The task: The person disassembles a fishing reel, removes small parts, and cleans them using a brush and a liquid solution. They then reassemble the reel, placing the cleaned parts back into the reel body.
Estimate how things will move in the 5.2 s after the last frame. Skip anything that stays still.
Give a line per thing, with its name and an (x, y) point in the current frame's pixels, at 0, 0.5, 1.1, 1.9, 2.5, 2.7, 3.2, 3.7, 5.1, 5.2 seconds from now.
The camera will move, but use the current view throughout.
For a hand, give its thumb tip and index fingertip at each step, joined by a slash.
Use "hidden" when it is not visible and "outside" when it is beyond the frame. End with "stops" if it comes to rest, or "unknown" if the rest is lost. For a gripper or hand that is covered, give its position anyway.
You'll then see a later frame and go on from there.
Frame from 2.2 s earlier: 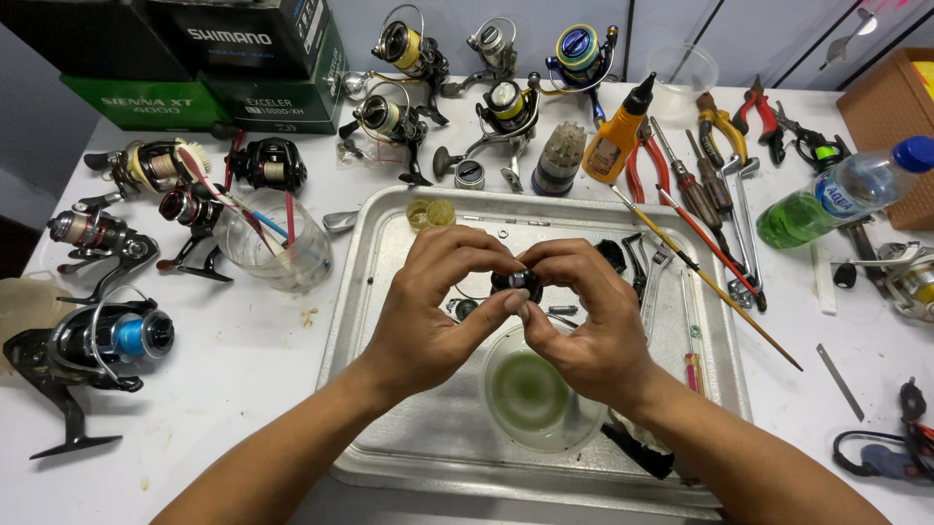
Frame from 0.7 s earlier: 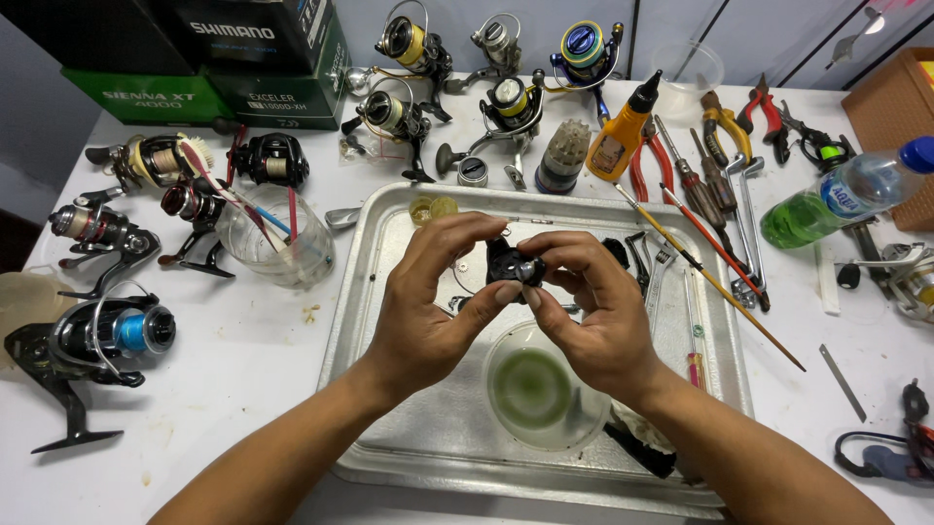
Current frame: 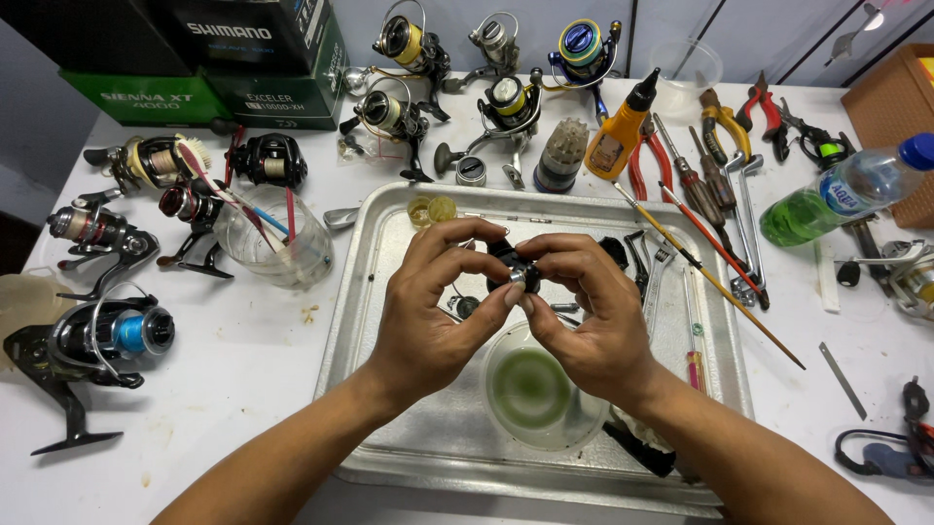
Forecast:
black reel rotor with wire bail: (512, 270) (515, 277) (510, 286) (512, 288) (514, 287) (517, 282) (517, 280) (517, 285) (500, 318) (500, 323)
left hand: (519, 289)/(505, 277) (516, 288)/(517, 272) (510, 274)/(517, 262) (508, 275)/(517, 263) (513, 277)/(520, 263) (508, 274)/(516, 259) (508, 282)/(511, 260) (509, 282)/(507, 271) (516, 310)/(507, 275) (511, 306)/(511, 271)
right hand: (521, 295)/(530, 271) (525, 296)/(538, 260) (527, 288)/(515, 253) (529, 284)/(518, 258) (524, 284)/(523, 250) (521, 291)/(551, 236) (521, 283)/(532, 263) (514, 291)/(526, 269) (521, 313)/(515, 282) (522, 318)/(518, 284)

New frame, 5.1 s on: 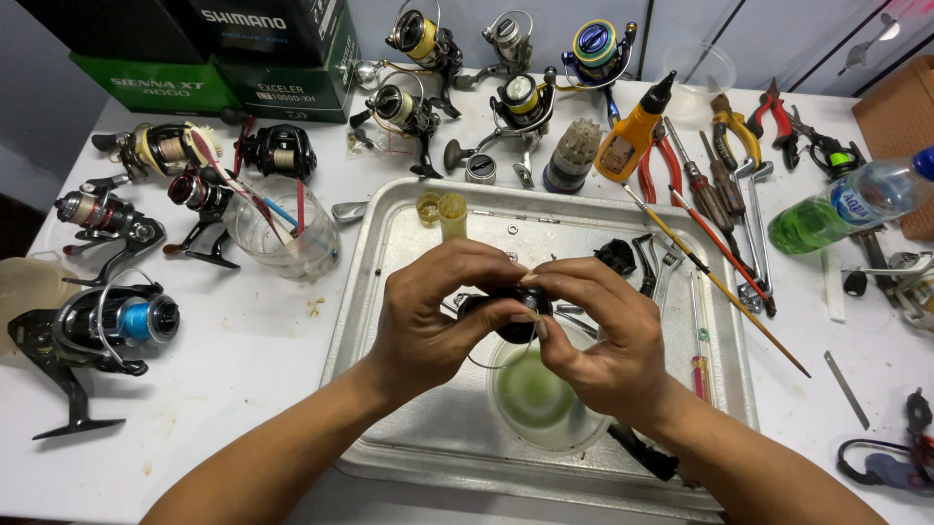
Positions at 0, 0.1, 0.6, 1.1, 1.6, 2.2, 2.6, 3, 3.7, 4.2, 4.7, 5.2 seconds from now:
black reel rotor with wire bail: (514, 316) (513, 321) (501, 314) (441, 301) (426, 303) (440, 332) (423, 361) (423, 373) (460, 387) (467, 362) (477, 371) (485, 333)
crumpled white tissue: (650, 427) (650, 427) (650, 427) (650, 427) (647, 424) (675, 388) stops
left hand: (530, 308)/(523, 273) (526, 305)/(526, 269) (514, 288)/(518, 262) (427, 265)/(434, 241) (410, 268)/(422, 246) (444, 295)/(451, 267) (420, 313)/(443, 298) (416, 330)/(443, 321) (453, 354)/(476, 334) (461, 344)/(469, 312) (472, 362)/(485, 329) (482, 352)/(473, 334)
right hand: (534, 312)/(529, 281) (535, 317)/(531, 283) (539, 304)/(529, 265) (631, 274)/(640, 252) (664, 438)/(677, 422) (590, 283)/(596, 255) (556, 258)/(567, 250) (517, 285)/(532, 278) (505, 366)/(502, 356) (505, 381)/(507, 388) (507, 391)/(514, 392) (503, 377)/(512, 372)

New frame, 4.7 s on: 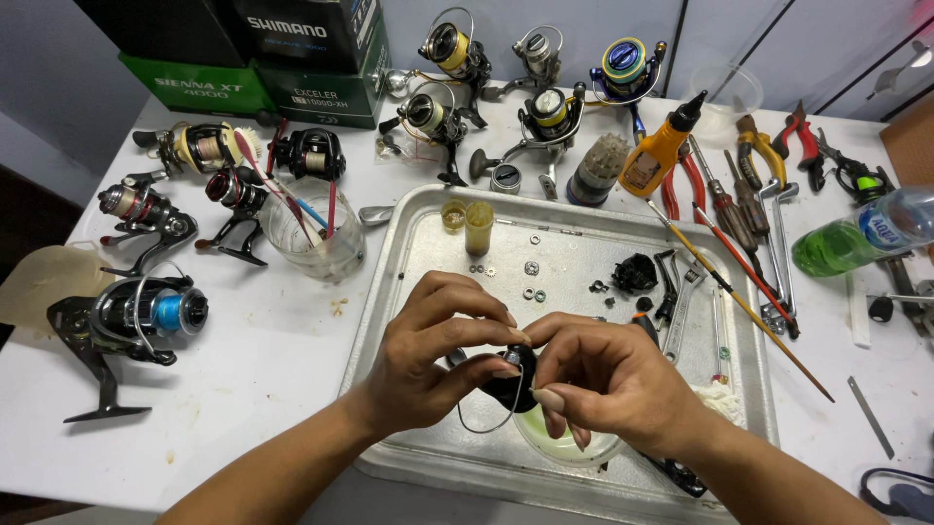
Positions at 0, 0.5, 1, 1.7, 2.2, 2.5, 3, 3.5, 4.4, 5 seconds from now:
black reel rotor with wire bail: (509, 376) (517, 340) (522, 310) (524, 304) (521, 303) (522, 302) (521, 302) (523, 303) (541, 275) (500, 275)
small silver screw: (527, 373) (528, 376) (526, 363) (526, 361) (532, 358) (534, 356) (534, 359) (531, 370) hidden hidden
left hand: (508, 367)/(520, 335) (515, 358)/(506, 340) (522, 345)/(515, 330) (522, 337)/(518, 320) (521, 335)/(515, 315) (521, 335)/(515, 315) (519, 335)/(514, 315) (522, 346)/(516, 333) (580, 305)/(547, 218) (523, 272)/(506, 211)
right hand: (536, 398)/(543, 400) (533, 384)/(541, 380) (530, 369)/(533, 354) (531, 365)/(537, 355) (535, 368)/(538, 357) (540, 365)/(541, 356) (537, 368)/(541, 359) (533, 377)/(539, 367) (607, 332)/(602, 327) (605, 305)/(604, 301)

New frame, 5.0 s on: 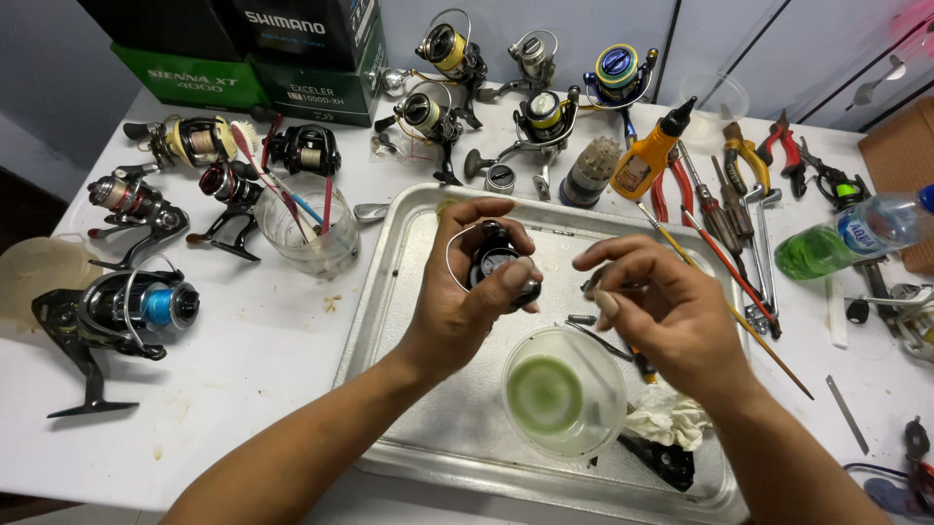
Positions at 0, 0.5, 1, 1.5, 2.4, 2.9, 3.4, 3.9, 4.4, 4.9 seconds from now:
black reel rotor with wire bail: (499, 271) (493, 312) (486, 313) (480, 318) (487, 323) (485, 320) (484, 320) (485, 321) (486, 325) (500, 340)
left hand: (522, 268)/(505, 209) (489, 298)/(524, 266) (497, 333)/(515, 274) (491, 359)/(506, 276) (495, 364)/(498, 277) (494, 368)/(492, 275) (502, 359)/(494, 277) (509, 341)/(499, 276) (513, 350)/(504, 281) (523, 373)/(525, 300)
right hand: (601, 302)/(599, 298) (573, 304)/(582, 300) (563, 317)/(564, 301) (518, 366)/(529, 352) (530, 368)/(544, 357) (529, 364)/(531, 358) (523, 362)/(527, 348) (523, 364)/(522, 342) (526, 371)/(528, 354) (531, 396)/(527, 373)

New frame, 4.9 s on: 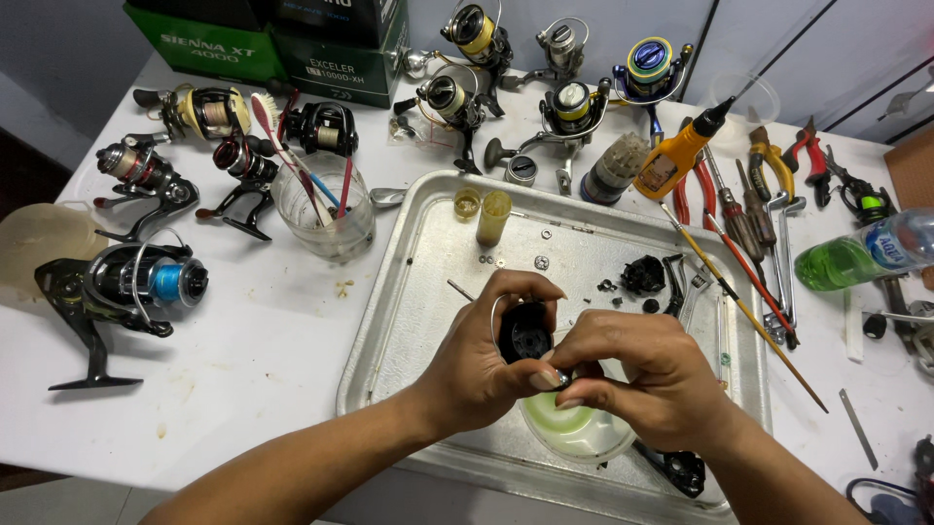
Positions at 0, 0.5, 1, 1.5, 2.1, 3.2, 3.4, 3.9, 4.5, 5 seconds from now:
black reel rotor with wire bail: (527, 338) (542, 357) (519, 334) (504, 320) (504, 318) (521, 321) (524, 321) (529, 332) (537, 357) (544, 372)
left hand: (555, 375)/(552, 297) (560, 334)/(576, 318) (488, 273)/(553, 290) (448, 247)/(537, 272) (450, 244)/(538, 271) (517, 314)/(536, 277) (521, 317)/(538, 278) (513, 319)/(550, 291) (522, 363)/(571, 319) (569, 360)/(580, 332)
right hand: (559, 398)/(552, 373) (558, 401)/(551, 360) (604, 352)/(604, 300) (625, 295)/(622, 280) (596, 310)/(596, 292) (560, 342)/(574, 333) (565, 341)/(575, 332) (570, 358)/(573, 345) (571, 398)/(552, 366) (577, 413)/(558, 374)

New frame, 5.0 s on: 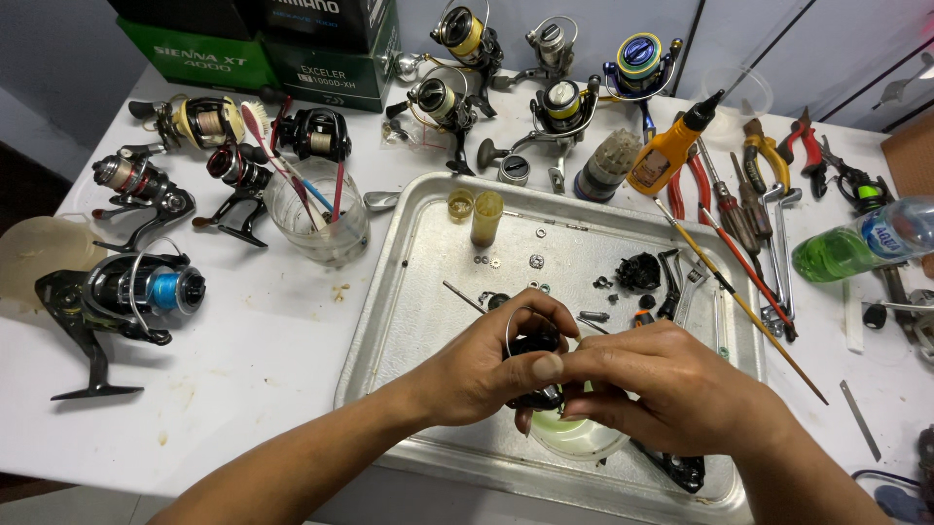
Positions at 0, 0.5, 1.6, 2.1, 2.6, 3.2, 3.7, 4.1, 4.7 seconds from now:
black reel rotor with wire bail: (536, 372) (541, 379) (538, 377) (535, 373) (534, 365) (491, 309) (490, 302) (483, 297) (482, 299)
small screwdriver with amber handle: hidden hidden hidden hidden hidden hidden (643, 419) (639, 391) (635, 355)
left hand: (558, 359)/(572, 331) (559, 370)/(579, 347) (548, 361)/(576, 337) (541, 357)/(572, 335) (536, 348)/(569, 331) (465, 269)/(519, 273) (466, 257)/(517, 264) (459, 253)/(511, 259) (454, 247)/(510, 259)
right hand: (569, 412)/(548, 373) (573, 423)/(552, 383) (564, 423)/(544, 377) (562, 414)/(542, 378) (560, 405)/(539, 371) (659, 373)/(670, 335) (686, 426)/(712, 430) (637, 410)/(652, 395) (656, 390)/(657, 386)

